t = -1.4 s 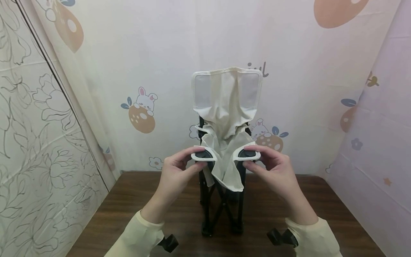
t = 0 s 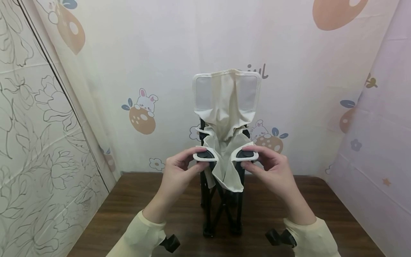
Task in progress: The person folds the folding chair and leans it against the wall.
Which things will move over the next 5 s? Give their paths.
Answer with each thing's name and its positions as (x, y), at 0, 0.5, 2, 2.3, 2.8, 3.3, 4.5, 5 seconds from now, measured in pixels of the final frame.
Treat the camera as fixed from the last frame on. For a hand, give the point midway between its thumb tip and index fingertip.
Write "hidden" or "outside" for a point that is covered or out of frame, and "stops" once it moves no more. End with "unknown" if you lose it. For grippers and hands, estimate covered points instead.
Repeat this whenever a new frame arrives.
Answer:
left hand: (213, 158) (213, 158) (216, 157) (217, 157) (218, 157) (218, 156) (222, 155) (222, 154)
right hand: (251, 159) (250, 158) (248, 158) (247, 158) (246, 158) (245, 158) (242, 156) (242, 156)

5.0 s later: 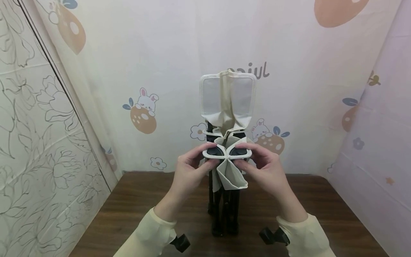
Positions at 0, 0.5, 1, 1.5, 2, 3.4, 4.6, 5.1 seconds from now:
left hand: (223, 153) (220, 151) (213, 155) (205, 174) (210, 202) (218, 233) stops
right hand: (243, 156) (246, 155) (258, 160) (256, 184) (246, 211) (244, 233) stops

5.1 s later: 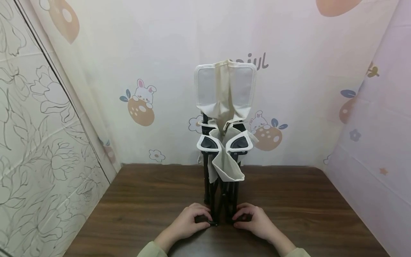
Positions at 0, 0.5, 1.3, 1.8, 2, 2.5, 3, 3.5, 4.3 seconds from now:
cream folding chair with black frame: (224, 143) (224, 142) (224, 143) (223, 142) (223, 141) (223, 140) (224, 137) (224, 135) (224, 132)
left hand: (217, 224) (217, 223) (217, 222) (217, 221) (217, 221) (216, 218) (217, 214) (217, 212) (217, 207)
right hand: (241, 223) (240, 223) (240, 222) (239, 222) (239, 221) (239, 219) (239, 216) (239, 213) (238, 208)

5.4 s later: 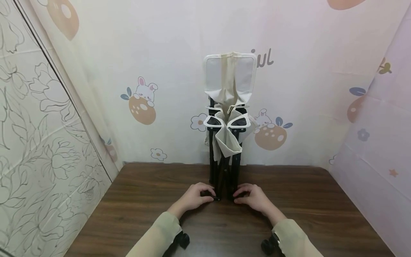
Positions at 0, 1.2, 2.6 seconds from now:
left hand: (220, 199) (221, 191) (222, 187)
right hand: (241, 200) (240, 192) (239, 189)

